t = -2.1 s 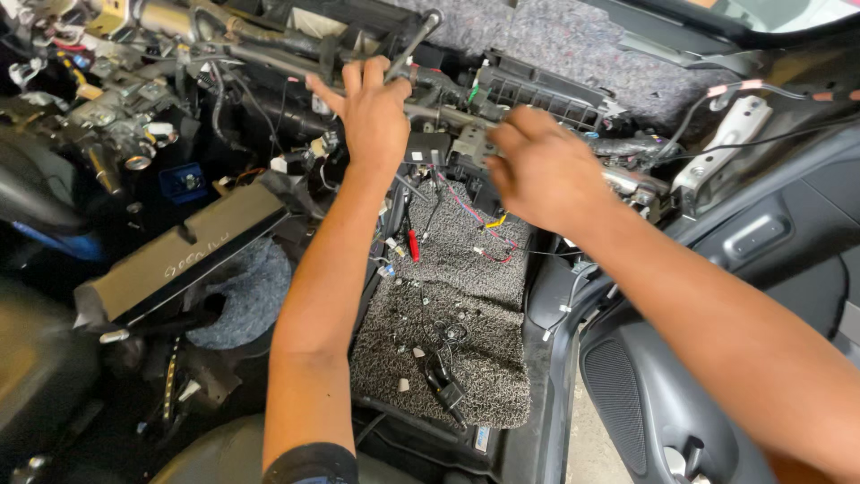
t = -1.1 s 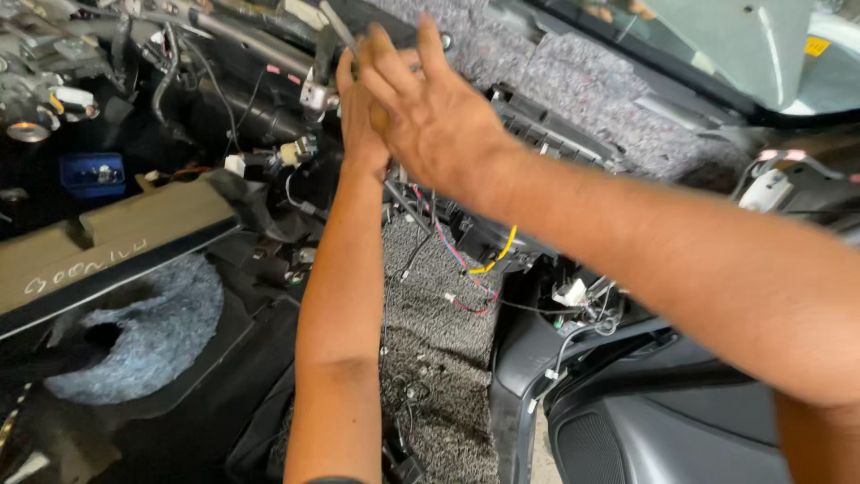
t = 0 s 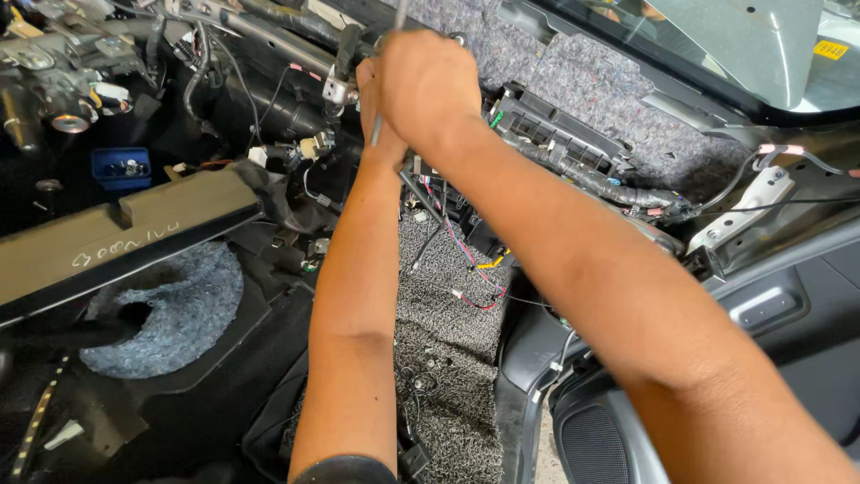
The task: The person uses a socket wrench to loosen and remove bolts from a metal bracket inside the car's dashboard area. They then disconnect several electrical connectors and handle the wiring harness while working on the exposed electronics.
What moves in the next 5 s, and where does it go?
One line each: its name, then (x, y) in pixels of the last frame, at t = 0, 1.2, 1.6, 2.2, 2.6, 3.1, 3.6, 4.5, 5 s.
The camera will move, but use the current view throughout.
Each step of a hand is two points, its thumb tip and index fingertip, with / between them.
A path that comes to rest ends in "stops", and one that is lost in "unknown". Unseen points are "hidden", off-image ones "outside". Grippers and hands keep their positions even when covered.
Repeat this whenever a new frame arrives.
metal T-handle socket wrench: (390, 67) (385, 110) (399, 119) (425, 125) (450, 130) (488, 138) (555, 382) (562, 283) (568, 268)
left hand: (437, 69)/(410, 43) (447, 69)/(421, 30) (445, 87)/(426, 71) (431, 68)/(399, 37) (428, 65)/(410, 45) (438, 83)/(424, 59) (483, 265)/(466, 272) (538, 317)/(538, 301) (512, 298)/(511, 286)

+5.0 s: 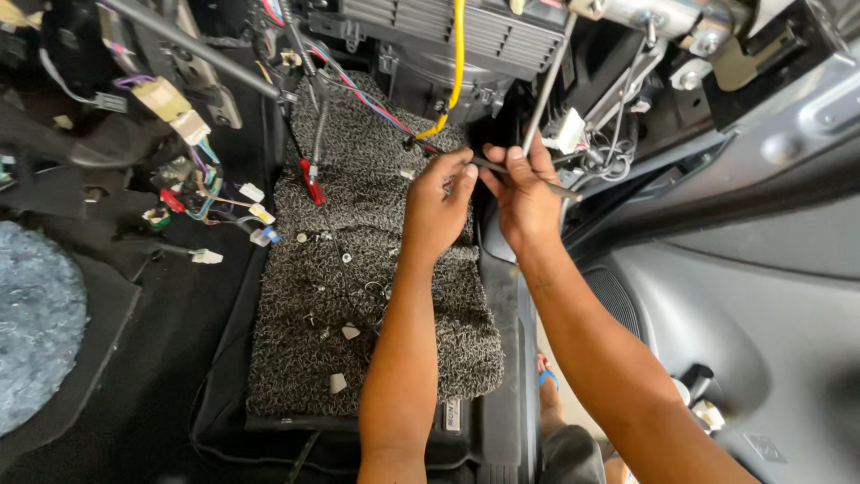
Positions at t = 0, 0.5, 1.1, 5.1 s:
metal T-handle socket wrench: (543, 102) (557, 96) (550, 104) (509, 150)
left hand: (473, 169)/(469, 150) (485, 176)/(479, 159) (494, 177)/(486, 153) (491, 193)/(498, 175)
right hand: (515, 152)/(525, 123) (531, 149)/(539, 121) (517, 170)/(525, 142) unknown

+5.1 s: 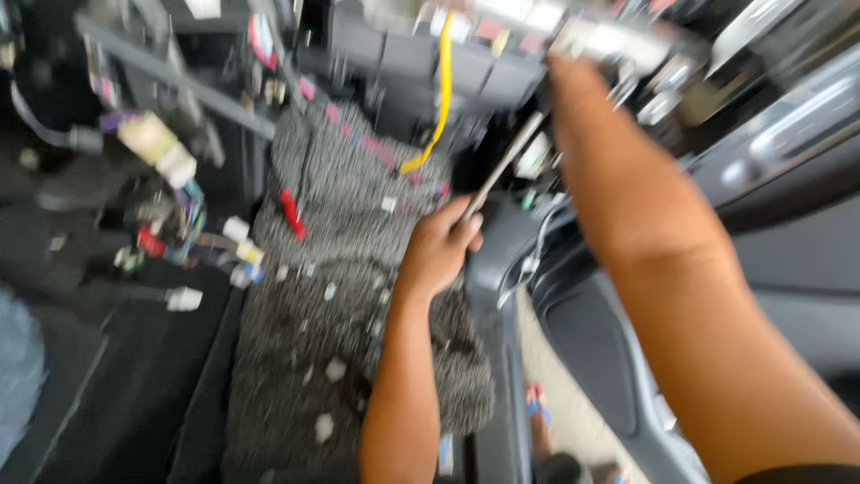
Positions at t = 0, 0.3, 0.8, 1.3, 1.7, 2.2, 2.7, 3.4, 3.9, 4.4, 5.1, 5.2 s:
metal T-handle socket wrench: (492, 180) (479, 196) (477, 188) (463, 184) (472, 182) (475, 166) (513, 145) (496, 146) (500, 139) (506, 139) stops
left hand: (477, 223)/(481, 204) (473, 223)/(478, 206) (470, 222)/(473, 204) (463, 210)/(464, 189) (469, 208)/(472, 188) (475, 192)/(472, 171) (506, 180)/(496, 153) (488, 173)/(491, 186) (497, 163)/(503, 174) (502, 163)/(507, 176) (501, 157)/(502, 160) (503, 159)/(505, 161)

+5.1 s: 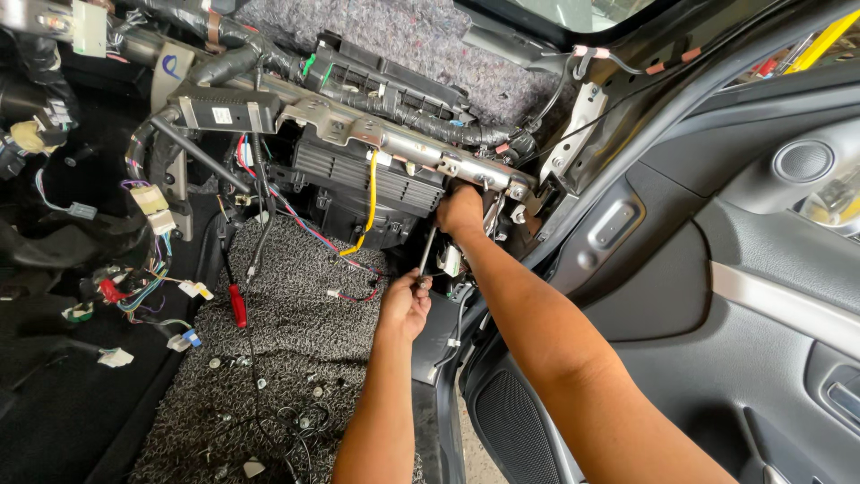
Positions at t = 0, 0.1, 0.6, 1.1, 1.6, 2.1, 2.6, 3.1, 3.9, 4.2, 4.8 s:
left hand: (423, 253)/(424, 255) (425, 255)/(426, 256) (417, 246)/(426, 249) (423, 253)/(429, 259) (420, 249)/(428, 259) (414, 250)/(426, 255) (422, 253)/(425, 257) (411, 256)/(413, 251) (414, 244)/(425, 256) (410, 243)/(421, 250) (403, 242)/(416, 252)
right hand: (443, 199)/(443, 190) (443, 199)/(442, 189) (444, 196)/(443, 182) (443, 197)/(448, 190) (443, 198)/(445, 193) (442, 195)/(448, 192) (441, 197)/(445, 194) (444, 197)/(447, 194) (440, 197)/(445, 196) (430, 217)/(440, 199) (495, 309)/(483, 286)

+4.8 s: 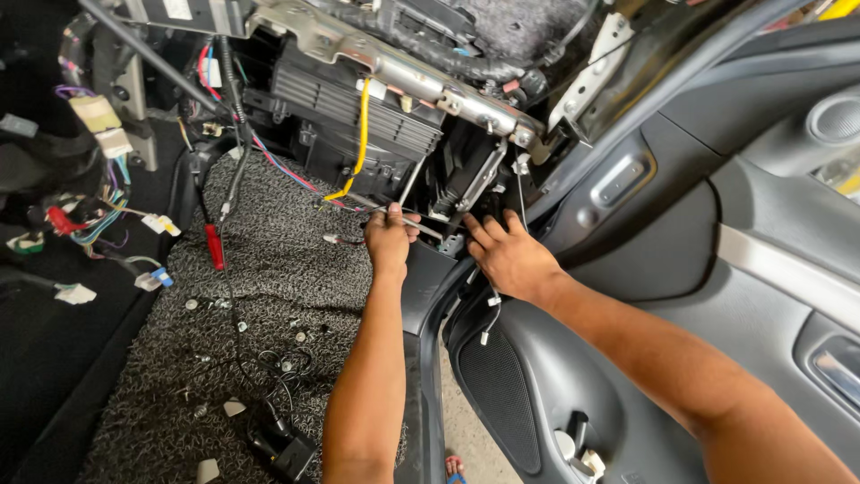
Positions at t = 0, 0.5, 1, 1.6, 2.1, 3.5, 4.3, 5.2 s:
metal T-handle socket wrench: (408, 186) (401, 187) (414, 182) (413, 181) (419, 182) (423, 174) (429, 171) (413, 180)
left hand: (393, 188)/(406, 200) (384, 195)/(390, 195) (397, 192)/(405, 197) (393, 192)/(411, 183) (406, 194)/(435, 193) (402, 195)/(416, 200) (418, 201)/(401, 188) (394, 194)/(400, 189)
right hand: (486, 264)/(474, 240) (469, 264)/(462, 248) (467, 265)/(460, 248) (466, 265)/(458, 247) (465, 262)/(460, 246) stops

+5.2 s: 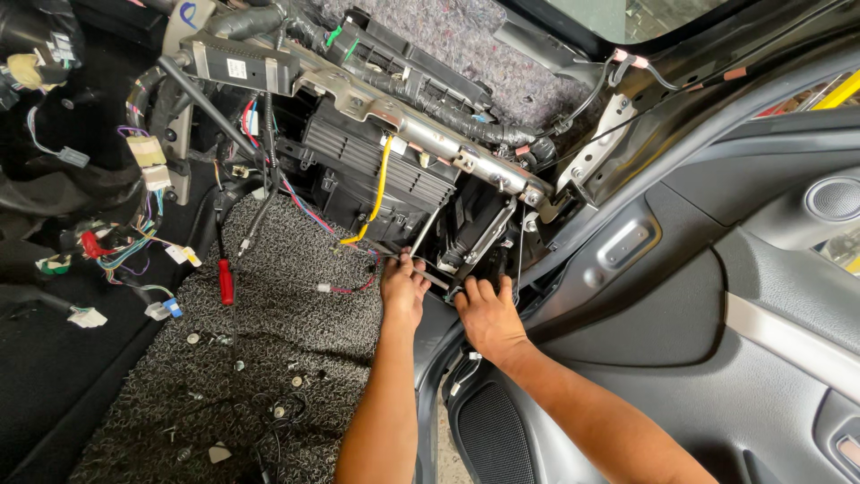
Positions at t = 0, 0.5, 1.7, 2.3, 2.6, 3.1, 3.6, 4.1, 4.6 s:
metal T-handle socket wrench: (425, 231) (440, 225) (424, 252) stops
left hand: (405, 243)/(411, 239) (418, 245)/(428, 249) (385, 271)/(402, 276) (392, 282)/(411, 279) stops
right hand: (469, 311)/(466, 298) (468, 312)/(466, 299) (459, 173)/(462, 161) (462, 125)/(468, 116) (461, 130)/(468, 121) (462, 134)/(468, 126) stops

